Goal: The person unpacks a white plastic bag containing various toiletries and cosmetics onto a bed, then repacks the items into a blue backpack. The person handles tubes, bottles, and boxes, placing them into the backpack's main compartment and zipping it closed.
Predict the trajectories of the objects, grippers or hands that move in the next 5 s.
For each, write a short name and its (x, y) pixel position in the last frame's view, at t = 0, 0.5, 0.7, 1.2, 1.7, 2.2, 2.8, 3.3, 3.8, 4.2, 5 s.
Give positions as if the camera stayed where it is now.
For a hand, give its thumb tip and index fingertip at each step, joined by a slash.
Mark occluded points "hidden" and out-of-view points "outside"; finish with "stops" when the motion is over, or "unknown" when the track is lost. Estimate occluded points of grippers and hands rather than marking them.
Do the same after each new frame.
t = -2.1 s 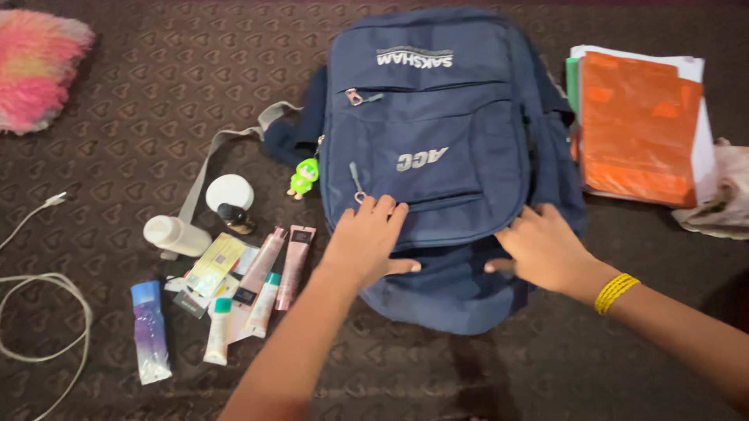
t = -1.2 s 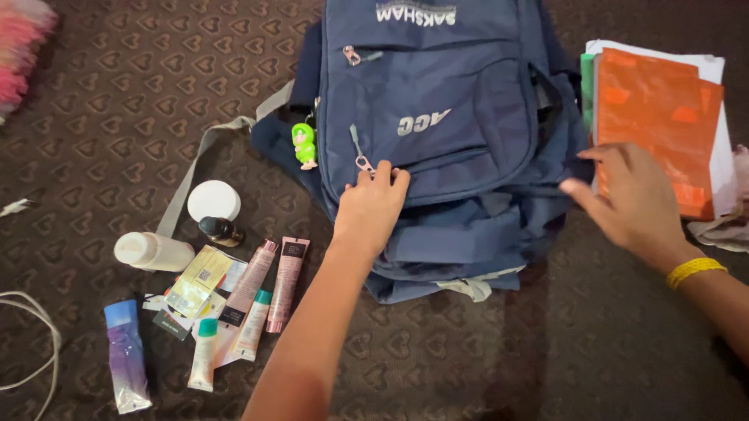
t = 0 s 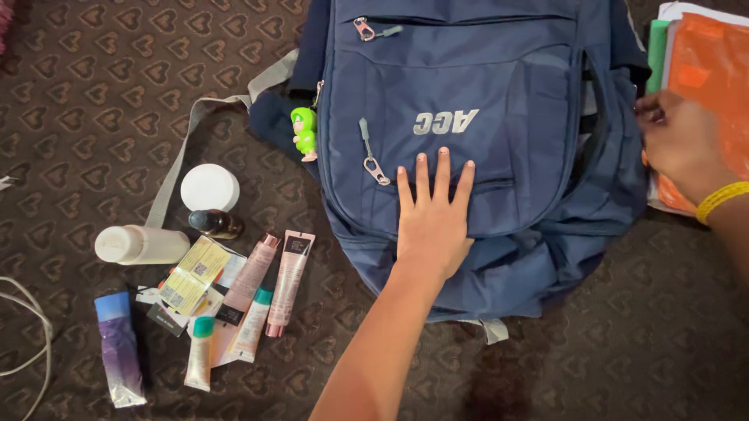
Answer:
navy blue backpack: (468, 134) (464, 131) (465, 127) (459, 122) (472, 132) (470, 117) (492, 119) (509, 122) (494, 136) (495, 145) (504, 153)
left hand: (467, 236)/(469, 160) (470, 210)/(462, 152) (470, 190)/(456, 140) (611, 229)/(615, 191) (603, 214)/(592, 191) (513, 225)/(511, 224) (403, 213)/(388, 219) (364, 158)/(356, 165) (318, 97)/(306, 109) (429, 144)/(431, 82) outside
right hand: (638, 116)/(642, 106) (657, 143)/(668, 140) (655, 198)/(666, 201) (615, 202)/(607, 205) (637, 176)/(628, 181) (653, 164)/(644, 152) (500, 217)/(493, 188) (598, 198)/(593, 186) (675, 160)/(666, 150) (663, 145)/(660, 126) (537, 197)/(544, 172)

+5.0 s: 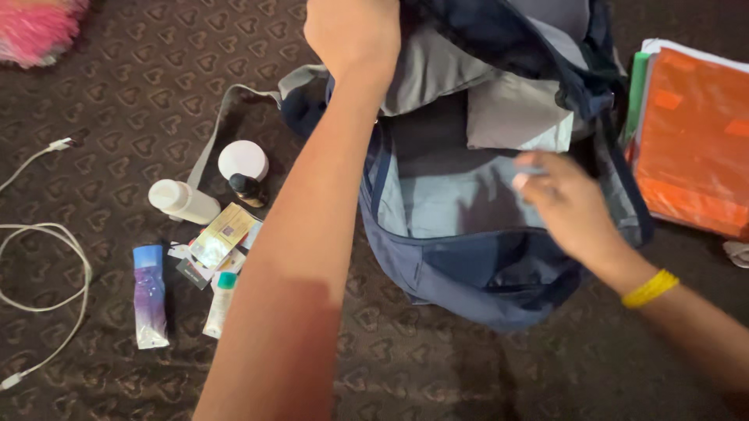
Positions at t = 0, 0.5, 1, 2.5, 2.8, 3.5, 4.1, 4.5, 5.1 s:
navy blue backpack: (491, 146) (497, 134) (481, 151) (379, 122) (348, 141) (381, 177) (407, 237) (433, 242) (497, 317)
white printed plastic bag: (518, 115) (517, 144) (514, 152) (481, 181) (477, 190) (535, 190) (724, 173) outside outside
left hand: outside (377, 64)/(357, 29) (386, 87)/(378, 48) (397, 125)/(407, 102) (408, 150)/(416, 114) (399, 143)/(402, 116) (402, 128)/(414, 113) (400, 134)/(413, 113) (421, 177)/(428, 162)
right hand: (521, 186)/(528, 166) (557, 132)/(559, 141) (537, 147)/(551, 143) (528, 199)/(543, 179) (511, 205)/(522, 193) (569, 168)/(556, 170) (736, 178)/(706, 172) outside outside

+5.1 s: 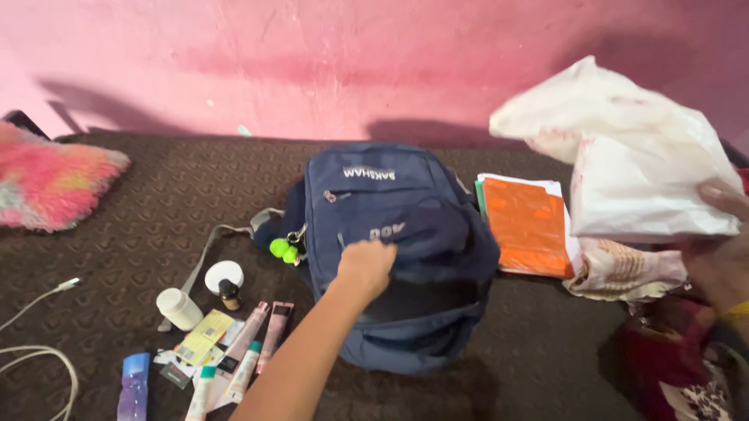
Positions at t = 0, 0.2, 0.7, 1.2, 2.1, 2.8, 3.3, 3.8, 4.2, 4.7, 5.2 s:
navy blue backpack: (398, 251) (414, 281) stops
white printed plastic bag: (632, 152) (587, 128) (477, 205) (450, 219) (420, 232) (421, 265) (423, 261) (405, 233) (395, 195) (481, 217) (460, 227)
left hand: (384, 270)/(388, 258) (410, 268)/(397, 239) (403, 223)/(417, 134) (343, 206)/(351, 191) (368, 301)/(365, 277) (374, 264)/(381, 250) (306, 179)/(298, 177) (418, 308)/(409, 278) (416, 208)/(408, 194) (456, 219)/(435, 202) (387, 193)/(381, 183)
right hand: (697, 189)/(684, 165) (666, 163)/(648, 143) (520, 196)/(505, 180) (517, 221)/(516, 201) (518, 226)/(505, 223) (476, 266)/(460, 250) (466, 183)/(472, 141) (466, 253)/(465, 219) (460, 223)/(470, 198) (531, 178)/(541, 171) (540, 185)/(541, 169)

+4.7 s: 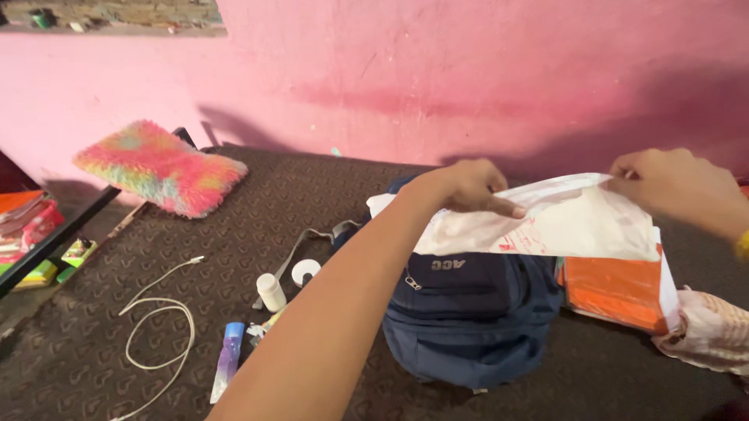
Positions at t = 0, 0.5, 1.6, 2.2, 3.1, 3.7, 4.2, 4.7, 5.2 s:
white printed plastic bag: (544, 222) (520, 231) (503, 219) (505, 242) (483, 238) (492, 253) (493, 253) (489, 254) (491, 266)
left hand: (516, 218)/(496, 203) (449, 191)/(444, 182) (444, 188)/(452, 182) (445, 234)/(445, 227) (476, 212)/(471, 210) (474, 231)/(432, 202) (449, 247)/(447, 249) (419, 242)/(422, 238) (489, 293)/(476, 259)
right hand: (604, 186)/(616, 182) (613, 195)/(616, 179) (618, 203)/(606, 213) (607, 224)/(603, 226) (537, 277)/(534, 259) (554, 260)/(561, 224) (588, 236)/(581, 228) (586, 232)/(593, 228) (577, 273)/(578, 253)

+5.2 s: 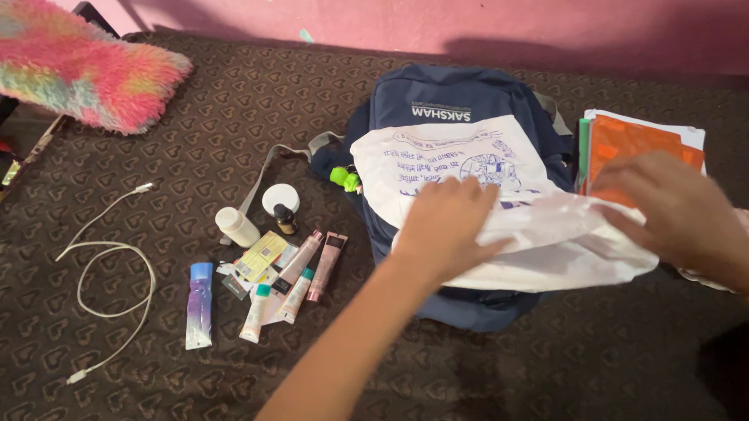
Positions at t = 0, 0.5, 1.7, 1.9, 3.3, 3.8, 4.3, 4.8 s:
white printed plastic bag: (497, 205) (500, 197) (485, 191) (470, 191) (485, 195) (476, 193) (467, 198) (464, 205)
left hand: (493, 240)/(480, 198) (463, 143)/(457, 138) (399, 193)/(391, 179) (389, 197)/(378, 180) (443, 130)/(445, 124) (434, 176)/(403, 117) (370, 158)/(380, 160) (401, 210)/(404, 217)
right hand: (603, 213)/(608, 189) (577, 291)/(572, 269) (607, 197)/(593, 198) (595, 197)/(580, 197) (485, 261)/(483, 239) (520, 223)/(531, 180) (564, 180)/(550, 177) (589, 182)/(589, 171)

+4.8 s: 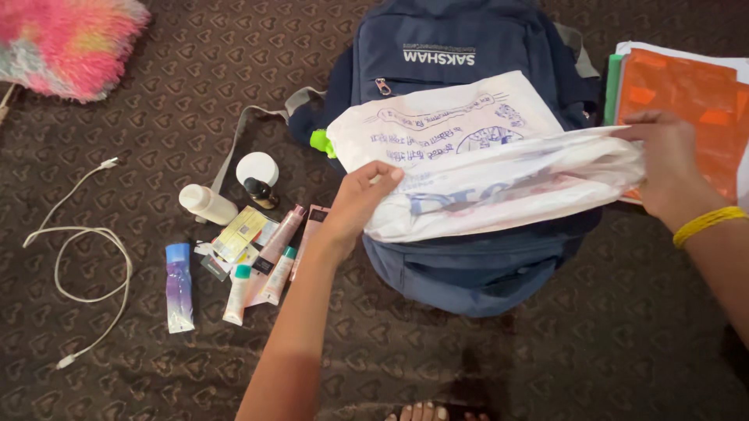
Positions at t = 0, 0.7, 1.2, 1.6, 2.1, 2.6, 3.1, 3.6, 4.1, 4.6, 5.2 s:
white printed plastic bag: (474, 161) (483, 151) (473, 151) (478, 151) (470, 154) (465, 158) (457, 164) (481, 145) (497, 166) (491, 161) (481, 185)
small gold box: (446, 139) (446, 139) (446, 139) (446, 139) (446, 139) (446, 139) (446, 139) (446, 139) (457, 157) (463, 178) (532, 181)
left hand: (401, 171)/(404, 178) (459, 103)/(474, 75) (430, 146)/(384, 111) (388, 147)/(388, 130) (389, 167)/(381, 156) (473, 169)/(468, 163) (491, 186)/(508, 152) (422, 113)/(445, 81) (427, 158)/(450, 116) (415, 160)/(442, 105) (513, 198)/(520, 116)
right hand: (623, 129)/(623, 115) (537, 240)/(535, 220) (561, 166)/(584, 120) (586, 124)/(572, 115) (615, 121)/(619, 111) (504, 231)/(494, 197) (508, 224)/(504, 204) (490, 212)/(503, 141) (462, 169)/(466, 146) (473, 181)/(487, 157) (580, 123)/(583, 106)

